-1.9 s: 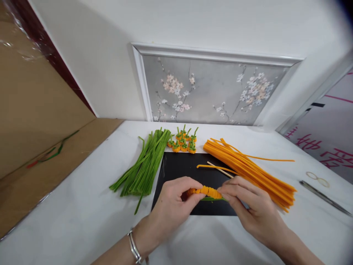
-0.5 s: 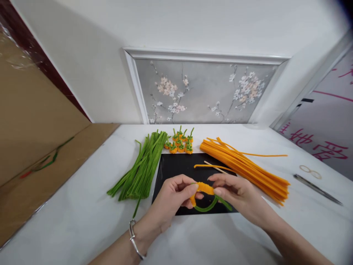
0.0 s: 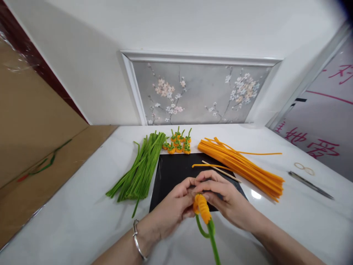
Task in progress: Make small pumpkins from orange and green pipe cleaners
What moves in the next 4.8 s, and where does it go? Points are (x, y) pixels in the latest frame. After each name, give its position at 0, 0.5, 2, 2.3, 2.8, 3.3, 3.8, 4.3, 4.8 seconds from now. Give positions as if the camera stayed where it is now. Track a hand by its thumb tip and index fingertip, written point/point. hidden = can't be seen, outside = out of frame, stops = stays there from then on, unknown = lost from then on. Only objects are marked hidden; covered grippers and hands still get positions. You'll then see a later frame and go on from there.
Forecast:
orange pipe cleaner pumpkin with green stem: (202, 207) (197, 202) (202, 210) (205, 204) (211, 209) (206, 215) (203, 197) (199, 192) (200, 189)
left hand: (205, 191)/(203, 190) (201, 188)/(202, 196) (207, 196)/(203, 189) (200, 184)/(205, 189) (211, 197)/(208, 207) (210, 202)/(209, 219) (212, 201)/(210, 197) (206, 203)/(200, 178) (207, 197)/(203, 183)
right hand: (204, 193)/(195, 195) (207, 196)/(209, 204) (210, 188)/(204, 187) (213, 184)/(209, 189) (209, 192)/(201, 193) (213, 182)/(207, 185) (219, 175)/(212, 176) (210, 186)/(203, 186) (215, 182)/(212, 187)

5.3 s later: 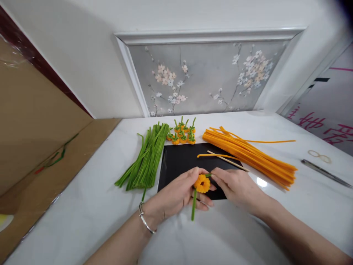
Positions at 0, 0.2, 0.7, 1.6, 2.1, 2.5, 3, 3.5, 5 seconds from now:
orange pipe cleaner pumpkin with green stem: (202, 184) (201, 189) (199, 185) (200, 183) (204, 180) (206, 180) (211, 184) (210, 183) (201, 175)
left hand: (200, 167)/(209, 174) (208, 173)/(209, 187) (204, 170)/(207, 185) (194, 162)/(210, 176) (212, 186)/(216, 182) (211, 188)/(209, 168) (211, 189)/(212, 171) (210, 189)/(212, 173) (205, 183)/(208, 164)
right hand: (213, 175)/(217, 186) (211, 178)/(215, 187) (217, 172)/(223, 183) (206, 189)/(198, 179) (211, 179)/(214, 188) (216, 178)/(213, 183) (223, 177)/(219, 181) (224, 178)/(218, 181) (214, 177)/(215, 187)

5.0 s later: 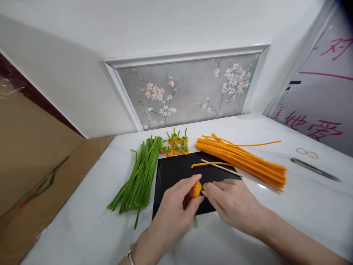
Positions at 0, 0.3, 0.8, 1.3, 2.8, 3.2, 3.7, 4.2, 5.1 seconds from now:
orange pipe cleaner pumpkin with green stem: (196, 189) (193, 189) (194, 190) (202, 200) (201, 194) (199, 194) (199, 195) (196, 198) (199, 200)
left hand: (200, 197)/(202, 176) (197, 184)/(199, 182) (203, 189)/(208, 188) (210, 203)/(213, 189) (199, 186)/(206, 180) (205, 192)/(208, 183) (203, 189)/(202, 189) (210, 202)/(209, 200) (205, 191)/(205, 203)
right hand: (209, 190)/(211, 201) (221, 173)/(208, 172) (204, 199)/(195, 206) (205, 191)/(200, 202) (208, 188)/(201, 191) (208, 188)/(202, 193) (208, 186)/(203, 188) (206, 195)/(198, 202) (208, 188)/(206, 168)

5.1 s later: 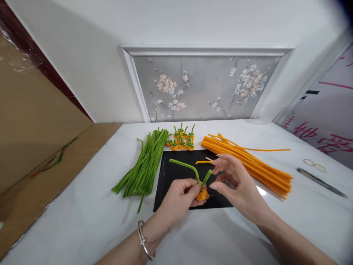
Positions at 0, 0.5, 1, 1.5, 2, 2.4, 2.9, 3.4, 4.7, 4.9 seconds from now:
orange pipe cleaner pumpkin with green stem: (202, 193) (197, 189) (202, 194) (199, 198) (198, 197) (202, 189) (204, 192) (207, 189) (198, 178) (199, 181)
left hand: (209, 185)/(207, 196) (202, 178)/(202, 190) (213, 195)/(214, 196) (206, 210)/(216, 207) (211, 205)/(218, 203) (209, 193)/(213, 179) (211, 197)/(209, 188) (208, 200)/(218, 191) (201, 181)/(201, 178) (201, 181)/(203, 179)
right hand: (212, 182)/(212, 163) (205, 195)/(195, 204) (214, 192)/(205, 198) (207, 203)/(203, 207) (210, 198)/(202, 201) (210, 188)/(205, 191) (213, 190)/(209, 196) (209, 183)/(210, 191) (207, 192)/(201, 191) (210, 186)/(205, 193)

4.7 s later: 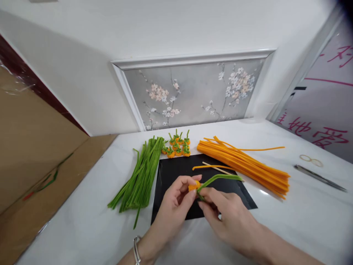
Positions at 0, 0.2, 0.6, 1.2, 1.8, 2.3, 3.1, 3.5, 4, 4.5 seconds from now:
orange pipe cleaner pumpkin with green stem: (195, 187) (196, 190) (197, 191) (198, 196) (198, 193) (202, 190) (198, 192) (201, 190) stops
left hand: (197, 190)/(198, 187) (197, 190)/(200, 188) (203, 193)/(203, 190) (202, 193)/(200, 185) (196, 187)/(195, 186) (199, 193)/(200, 183) (204, 197)/(199, 192) (202, 195)/(199, 190) (200, 194)/(200, 190) (200, 197)/(205, 193)
right hand: (205, 201)/(198, 200) (207, 194)/(203, 202) (204, 189)/(205, 197) (203, 194)/(202, 188) (206, 192)/(203, 188) (210, 192)/(204, 191) (204, 196)/(202, 191) (206, 193)/(202, 192) (207, 194)/(203, 194) (209, 193)/(205, 195)

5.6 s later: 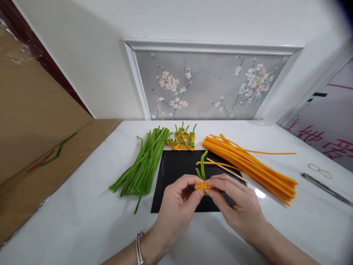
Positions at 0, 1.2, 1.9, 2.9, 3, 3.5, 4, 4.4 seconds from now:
left hand: (205, 189)/(207, 187) (204, 189)/(212, 184) (200, 190)/(214, 182) (209, 193)/(211, 181) (211, 195)/(212, 177) (206, 196)/(212, 179) (207, 197)/(213, 176) (212, 204)/(209, 188)
right hand: (212, 189)/(205, 187) (211, 186)/(208, 185) (213, 186)/(206, 184) (211, 183)/(208, 183) (212, 182)/(208, 182) (213, 189)/(208, 184) (214, 192)/(209, 185) (214, 196)/(208, 185)

